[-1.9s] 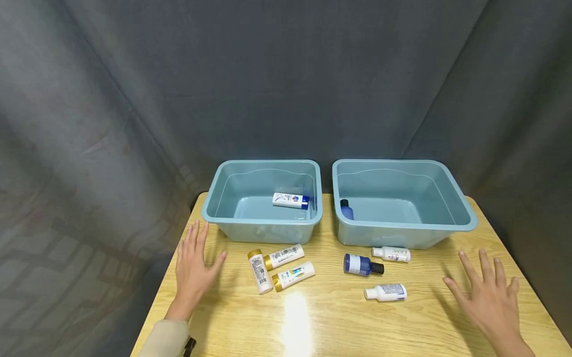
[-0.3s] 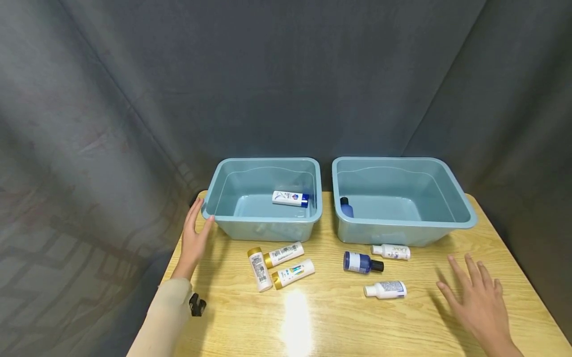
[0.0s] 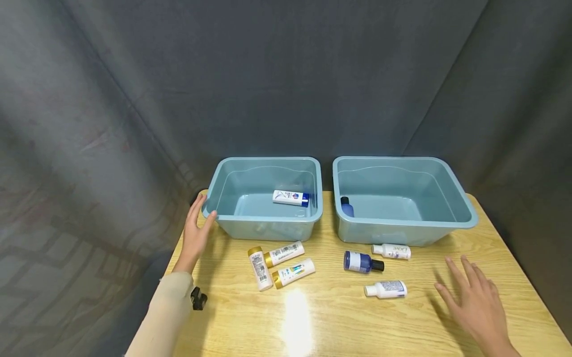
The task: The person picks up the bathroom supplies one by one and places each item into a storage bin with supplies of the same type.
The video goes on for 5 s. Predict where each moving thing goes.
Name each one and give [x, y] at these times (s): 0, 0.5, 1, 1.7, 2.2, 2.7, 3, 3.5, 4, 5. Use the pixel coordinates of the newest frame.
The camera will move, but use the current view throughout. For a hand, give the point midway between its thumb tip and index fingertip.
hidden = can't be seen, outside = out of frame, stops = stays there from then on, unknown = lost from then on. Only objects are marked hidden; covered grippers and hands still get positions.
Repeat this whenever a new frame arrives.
right hand: [450, 272] [438, 273] [420, 276] [387, 280] [365, 278] [342, 282] [332, 283] [314, 283] [298, 282] [290, 277]

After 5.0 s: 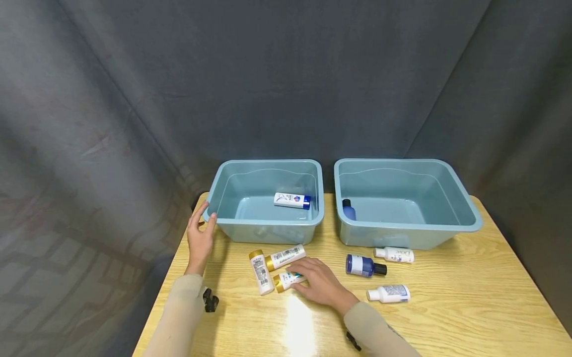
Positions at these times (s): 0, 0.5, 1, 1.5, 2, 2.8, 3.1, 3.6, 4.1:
white bottle with gold cap: [294, 278] [294, 278] [295, 278] [295, 279] [292, 279] [289, 276] [287, 271] [286, 260] [286, 252]
right hand: [291, 281] [291, 280] [291, 282] [291, 282] [291, 282] [287, 279] [285, 275] [285, 264] [284, 256]

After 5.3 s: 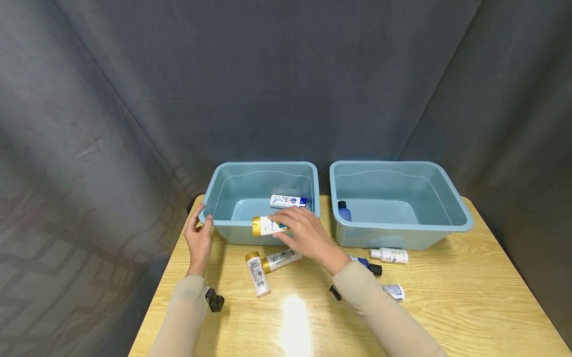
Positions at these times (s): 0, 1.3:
white bottle with gold cap: [274, 225] [276, 208]
right hand: [273, 228] [275, 211]

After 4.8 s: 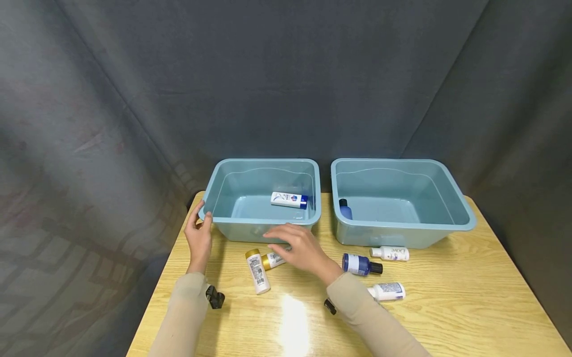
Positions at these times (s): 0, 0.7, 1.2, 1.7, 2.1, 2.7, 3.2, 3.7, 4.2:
right hand: [268, 244] [274, 253] [276, 259] stops

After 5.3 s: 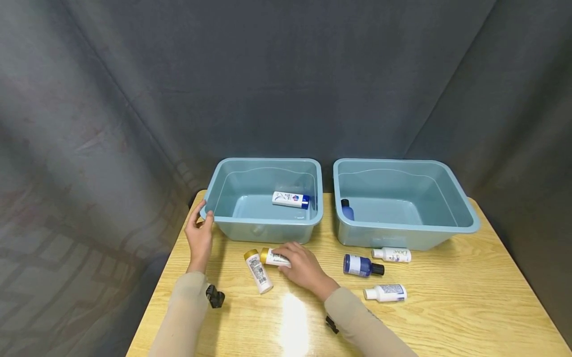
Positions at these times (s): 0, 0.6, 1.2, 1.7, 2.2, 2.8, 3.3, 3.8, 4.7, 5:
white bottle with gold cap: [281, 259] [279, 263] [279, 260] [274, 258] [273, 254] [273, 247] [272, 242] [269, 236] [272, 221] [273, 216]
right hand: [278, 262] [277, 267] [276, 265] [273, 264] [271, 258] [272, 252] [270, 247] [268, 241] [271, 226] [272, 222]

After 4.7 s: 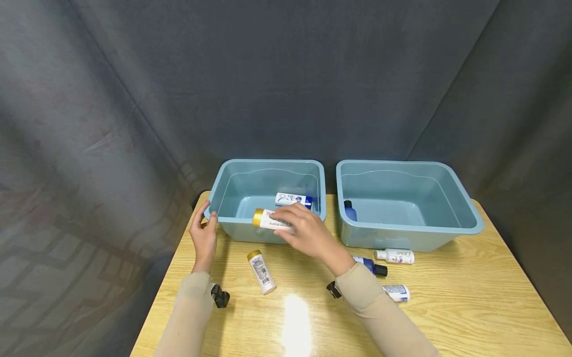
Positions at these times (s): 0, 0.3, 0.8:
white bottle with gold cap: [275, 221] [276, 216] [281, 211]

